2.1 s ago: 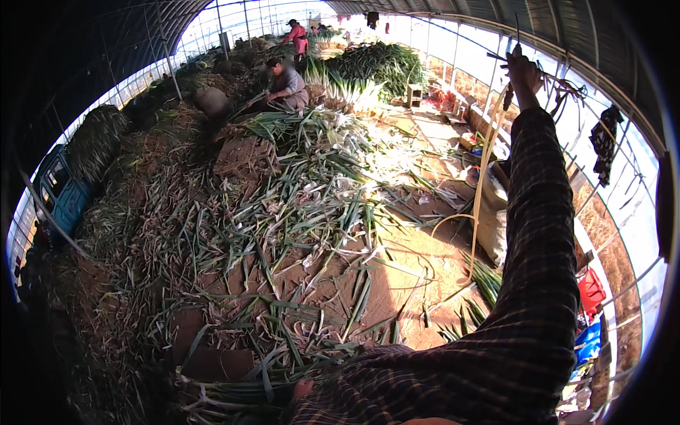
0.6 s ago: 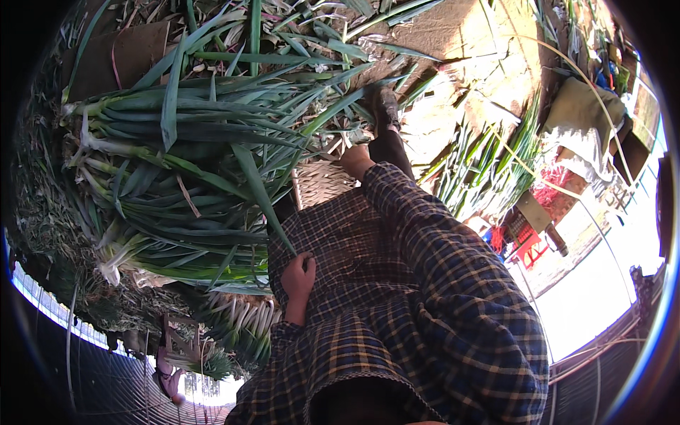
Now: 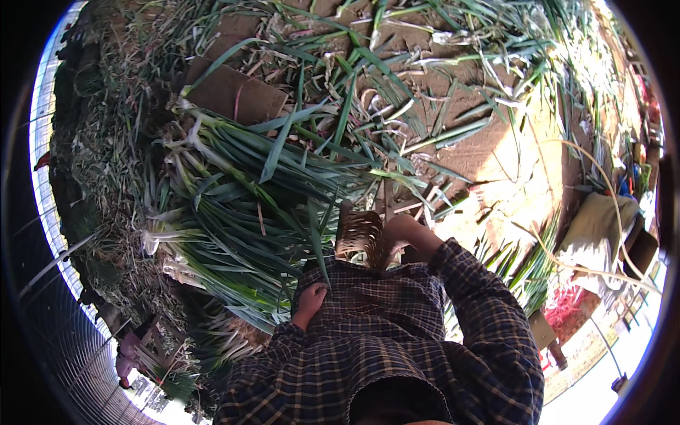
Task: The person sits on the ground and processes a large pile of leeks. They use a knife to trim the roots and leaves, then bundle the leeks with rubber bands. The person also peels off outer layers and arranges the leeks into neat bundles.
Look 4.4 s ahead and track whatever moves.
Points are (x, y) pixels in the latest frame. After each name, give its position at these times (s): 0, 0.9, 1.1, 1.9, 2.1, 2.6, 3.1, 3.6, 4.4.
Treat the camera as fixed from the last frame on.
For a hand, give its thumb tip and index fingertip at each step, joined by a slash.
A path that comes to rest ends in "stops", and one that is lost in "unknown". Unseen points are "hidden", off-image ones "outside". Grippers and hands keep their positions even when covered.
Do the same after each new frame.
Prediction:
small wooden folding stool with woven seat: (361, 236) (438, 78) (444, 35) outside outside outside (143, 14) (143, 26) hidden
left hand: (322, 288)/(322, 285) (339, 263)/(337, 261) (330, 230)/(326, 226) (279, 80)/(284, 79) (274, 69)/(279, 73) (187, 53)/(195, 57) (178, 58)/(186, 59) (115, 57)/(119, 61) (59, 137)/(58, 138)
right hand: (392, 257)/(390, 242) (460, 58)/(472, 70) (446, 26)/(458, 36) outside outside outside (147, 6)/(151, 2) (146, 29)/(151, 27) (126, 106)/(128, 102)

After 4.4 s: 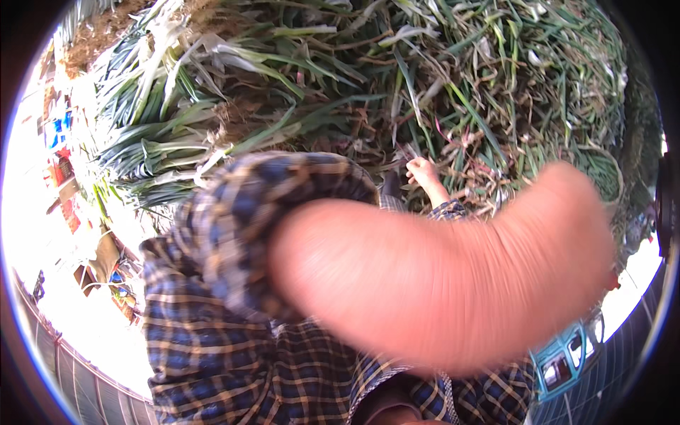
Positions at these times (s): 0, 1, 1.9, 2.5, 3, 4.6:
large bunch of loose leek leaves: hidden (296, 69) (307, 47) (433, 104) (397, 96) (410, 112)
left hand: (502, 238)/(500, 239) (227, 49)/(212, 27) (231, 43)/(214, 26) (226, 48)/(205, 32) stops
right hand: (405, 160)/(405, 165) (304, 75)/(302, 66) (293, 41)/(302, 18) (462, 120)/(468, 120) (289, 113)/(298, 111) (403, 141)/(406, 137)

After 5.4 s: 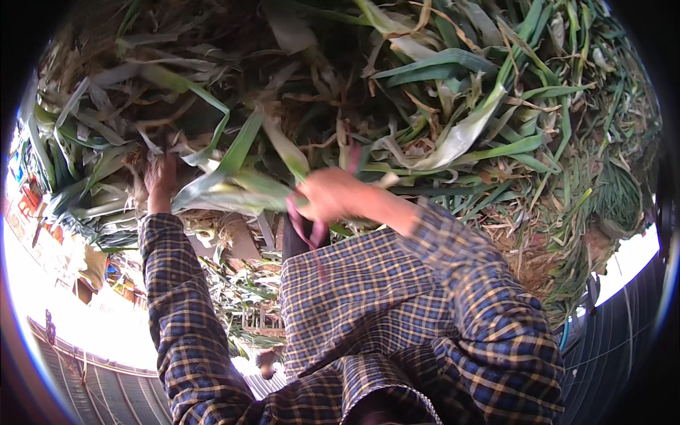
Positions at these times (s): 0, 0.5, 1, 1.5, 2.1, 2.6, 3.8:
large bunch of loose leek leaves: (436, 122) (460, 121) (450, 88) (429, 41) (507, 70) outside hidden
left hand: (174, 157)/(167, 144) (283, 123)/(254, 99) outside/(339, 2) (419, 7)/(421, 16) (582, 126)/(564, 108) unknown
right hand: (301, 209)/(310, 204) (499, 172)/(504, 160) (553, 103)/(564, 120) (493, 63)/(468, 60) (510, 149)/(490, 140) (567, 167)/(536, 142) (577, 252)/(573, 250)

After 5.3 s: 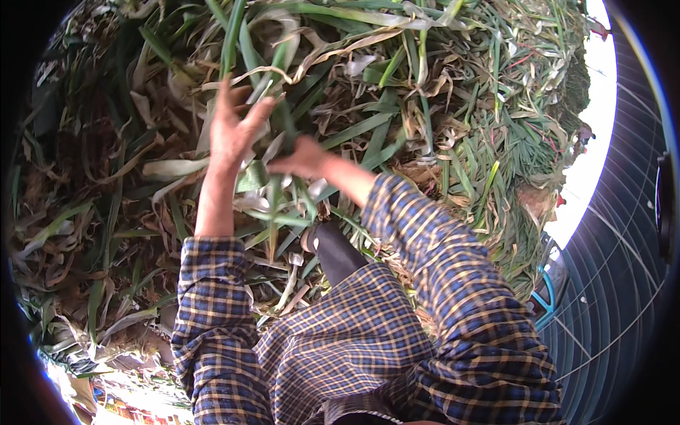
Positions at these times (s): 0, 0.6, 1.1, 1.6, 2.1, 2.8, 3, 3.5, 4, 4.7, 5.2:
small bunch of leek leaves and dry husks: (266, 149) (239, 136) (210, 202) (235, 221) (247, 249) (243, 234) (224, 228) (208, 244) (331, 329) hidden hidden
left hand: (262, 109)/(221, 85) (183, 156)/(159, 172) (217, 229)/(216, 222) (233, 231)/(226, 227) (255, 264)/(246, 257) (220, 257)/(235, 245) (228, 255)/(232, 241) (236, 316)/(239, 301) (408, 369)/(381, 323) (340, 270)/(317, 258) (307, 339)/(290, 330)
right hand: (272, 169)/(271, 154) (345, 41)/(348, 45) (228, 245)/(227, 239) (202, 59)/(219, 19) (265, 262)/(277, 243) (286, 167)/(286, 156) (233, 219)/(232, 213) (254, 290)/(250, 292) (399, 241)/(382, 245) (446, 244)/(439, 245) (331, 298)/(334, 285)

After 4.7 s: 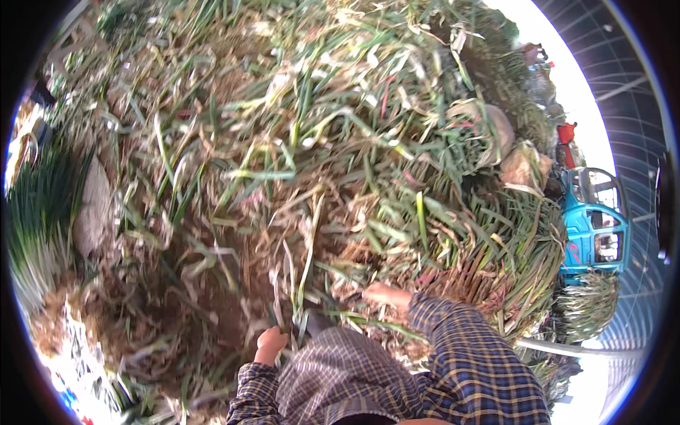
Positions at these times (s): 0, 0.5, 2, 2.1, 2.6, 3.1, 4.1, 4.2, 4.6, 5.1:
small wooden folding stool with woven seat: hidden hidden (320, 378) (299, 377) (281, 372) hidden hidden hidden hidden hidden
left hand: (288, 334)/(280, 332) (319, 391)/(311, 389) (315, 413)/(324, 416) (298, 412)/(310, 413) (271, 398)/(280, 399) (246, 381)/(250, 380) (220, 392)/(214, 389) (211, 404)/(205, 401) outside outside
right hand: (367, 294)/(368, 296) (305, 354)/(308, 347) (336, 392)/(339, 390) (321, 392)/(325, 388) (290, 375)/(285, 359) (283, 368)/(287, 362) unknown

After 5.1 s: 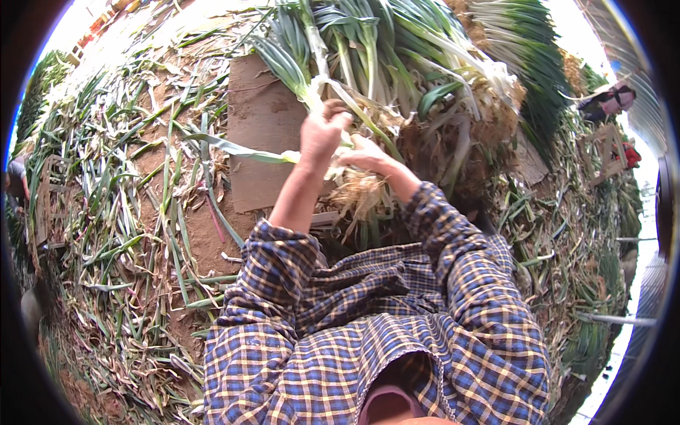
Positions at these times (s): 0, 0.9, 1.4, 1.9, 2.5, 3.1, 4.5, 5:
whole leek with roots: (324, 122) (432, 207) (444, 212) (379, 175) (344, 124) (403, 146) (341, 165) (292, 138)
outer leek leaf with pale sheath: hidden hidden (435, 148) (446, 178) (551, 318) hidden hidden hidden
left hand: (344, 115)/(342, 105) (376, 120)/(376, 119) (415, 125)/(416, 122) (296, 81)/(300, 85) (253, 91)/(261, 96) (289, 84)/(296, 90) (285, 77)/(284, 82) (277, 80)/(274, 83)
right hand: (339, 161)/(342, 143) (443, 229)/(414, 212) (426, 172)/(410, 178) (469, 183)/(450, 191) (565, 315)/(569, 323) (438, 184)/(431, 181) (378, 235)/(389, 237) (411, 233)/(417, 234)

